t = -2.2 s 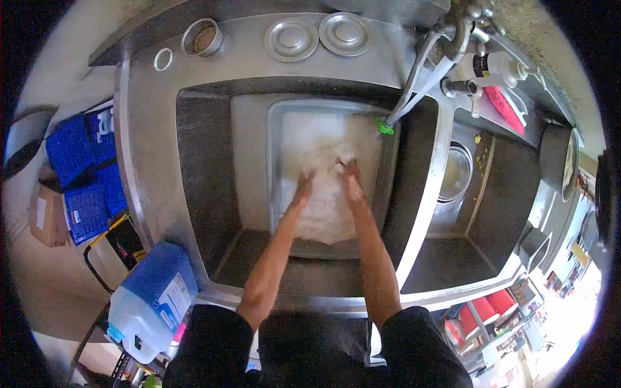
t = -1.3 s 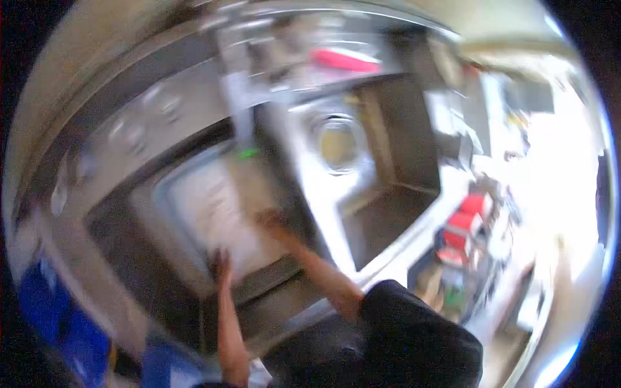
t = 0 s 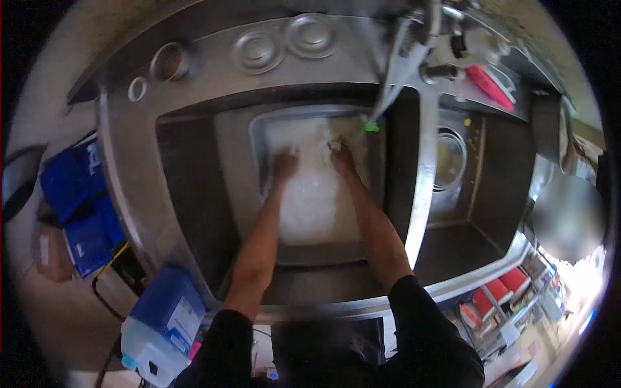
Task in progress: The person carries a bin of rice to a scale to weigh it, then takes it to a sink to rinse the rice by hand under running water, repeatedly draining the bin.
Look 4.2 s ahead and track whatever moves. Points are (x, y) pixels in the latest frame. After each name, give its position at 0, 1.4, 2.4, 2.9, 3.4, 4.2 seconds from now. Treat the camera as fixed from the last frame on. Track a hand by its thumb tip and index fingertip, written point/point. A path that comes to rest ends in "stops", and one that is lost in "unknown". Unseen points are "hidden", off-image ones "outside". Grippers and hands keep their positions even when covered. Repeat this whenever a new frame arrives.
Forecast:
left hand: (297, 157)/(293, 155) (306, 169)/(299, 158) (296, 178)/(293, 170) (298, 179)/(293, 177) (304, 210)/(305, 209) (294, 199)/(290, 189)
right hand: (326, 163)/(328, 159) (323, 174)/(328, 158) (334, 187)/(336, 179) (342, 181)/(343, 173) (326, 212)/(332, 200) (343, 198)/(352, 185)

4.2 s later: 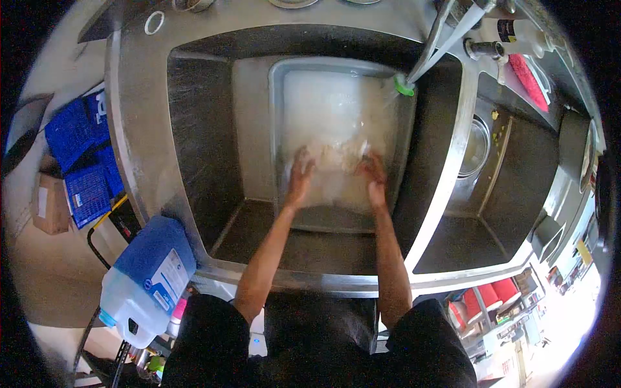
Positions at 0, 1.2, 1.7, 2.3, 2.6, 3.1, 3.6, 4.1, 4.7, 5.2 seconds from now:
left hand: (309, 156)/(305, 145) (326, 136)/(323, 123) (326, 134)/(324, 122) (319, 120)/(311, 111) (321, 126)/(310, 130) (324, 178)/(333, 182) (311, 105)/(307, 103) (340, 164)/(337, 147) (331, 163)/(323, 151) (317, 132)/(312, 131)
right hand: (362, 162)/(372, 151) (353, 135)/(354, 125) (346, 166)/(350, 146) (353, 138)/(360, 124) (354, 139)/(362, 125) (337, 186)/(344, 173) (365, 116)/(374, 105) (350, 169)/(356, 147) (352, 173)/(356, 159) (353, 132)/(359, 121)

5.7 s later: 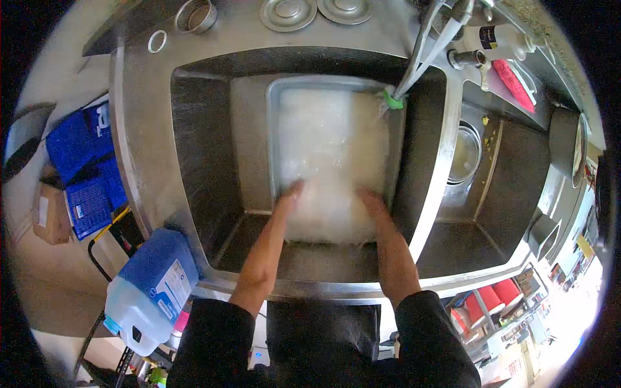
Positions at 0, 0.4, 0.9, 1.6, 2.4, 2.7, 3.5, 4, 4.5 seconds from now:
gray plastic bin of rice: (334, 159) (334, 159) (334, 159) (336, 158) (303, 158) (287, 157) (286, 159) (314, 159) (316, 160)
left hand: (307, 183)/(308, 186) (316, 191)/(317, 189) (326, 185)/(319, 173) (282, 155)/(286, 121) (251, 175)/(256, 181) (218, 158)/(212, 145) (222, 146)/(235, 148) (256, 146)/(267, 145) (263, 144)/(272, 144)
right hand: (353, 188)/(358, 178) (331, 195)/(339, 185) (338, 180)/(346, 171) (377, 160)/(390, 147) (365, 174)/(370, 171) (357, 179)/(364, 175) (343, 192)/(354, 188) (366, 194)/(377, 196) (367, 197)/(375, 195)

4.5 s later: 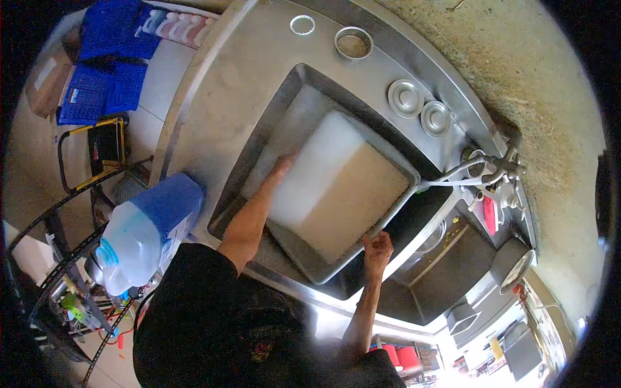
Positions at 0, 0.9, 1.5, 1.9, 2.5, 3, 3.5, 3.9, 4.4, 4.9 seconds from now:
gray plastic bin of rice: (338, 191) (341, 193) (341, 192) (339, 193) (337, 190) (335, 191) (325, 186) (319, 180) (343, 193) (345, 193)
flexible hose with green nozzle: (454, 172) (454, 172) (454, 172) (454, 172) (454, 172) (454, 172) (454, 172) (454, 172) (455, 170) (441, 153)
left hand: (297, 152)/(301, 154) (299, 152)/(299, 155) (298, 149)/(300, 154) (296, 148)/(298, 153) (294, 146)/(297, 153) (293, 146)/(296, 154) (285, 143)/(284, 150) (282, 150)/(280, 150) (313, 173)/(308, 166) (340, 158)/(337, 152)
right hand: (366, 237)/(373, 239) (360, 235)/(369, 238) (357, 235)/(364, 235) (356, 234)/(363, 237) (352, 233)/(361, 235) (346, 232)/(355, 234) (336, 224)/(348, 223) (357, 208)/(364, 207) (417, 208)/(434, 204) (403, 153)/(406, 151)

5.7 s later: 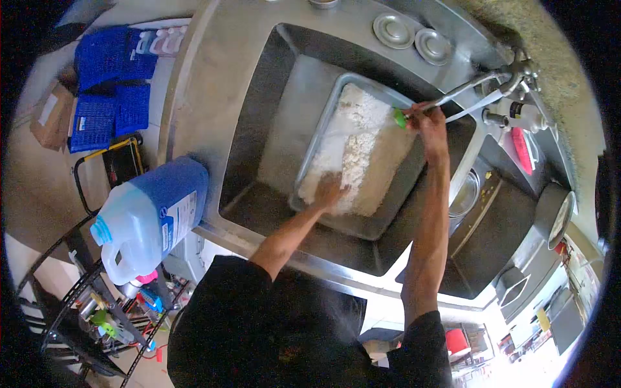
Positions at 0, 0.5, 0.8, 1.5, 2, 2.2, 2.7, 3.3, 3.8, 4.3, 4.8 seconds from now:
left hand: (348, 186)/(338, 173) (335, 177)/(329, 162) (328, 175)/(319, 171) (351, 125)/(341, 114) (343, 152)/(340, 139) (360, 99)/(356, 91) (346, 142)/(346, 132) (353, 156)/(348, 153) (357, 126)/(352, 122) (359, 171)/(362, 154) (343, 165)/(347, 148)
right hand: (415, 106)/(416, 106) (422, 118)/(422, 118) (419, 113)/(420, 112) (413, 86)/(411, 84) (415, 126)/(428, 115) (393, 153)/(406, 145) (364, 168)/(363, 162) (365, 165)/(366, 162) (370, 143)/(378, 135) (355, 181)/(369, 165) (361, 185)/(367, 172)

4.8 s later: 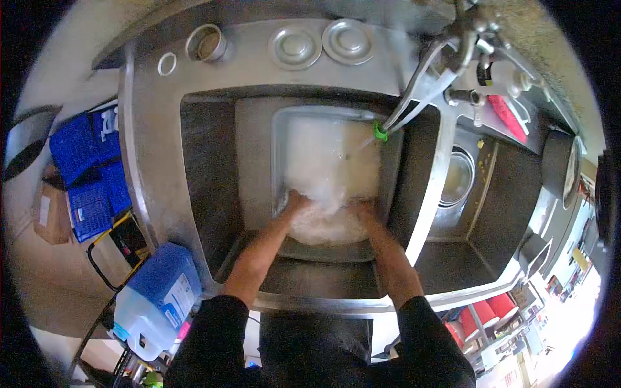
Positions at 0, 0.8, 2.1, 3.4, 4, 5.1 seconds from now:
flexible hose with green nozzle: (410, 88) (410, 88) (410, 88) (386, 90) (402, 121) (414, 95)
left hand: (318, 194)/(317, 175) (317, 169)/(307, 162) (307, 208)/(314, 206) (331, 195)/(323, 182) (314, 204)/(312, 193) (338, 196)/(325, 182)
right hand: (343, 206)/(346, 190) (349, 164)/(349, 156) (339, 217)/(340, 207) (333, 122)/(328, 126) (372, 166)/(367, 164) (379, 148)/(385, 143)

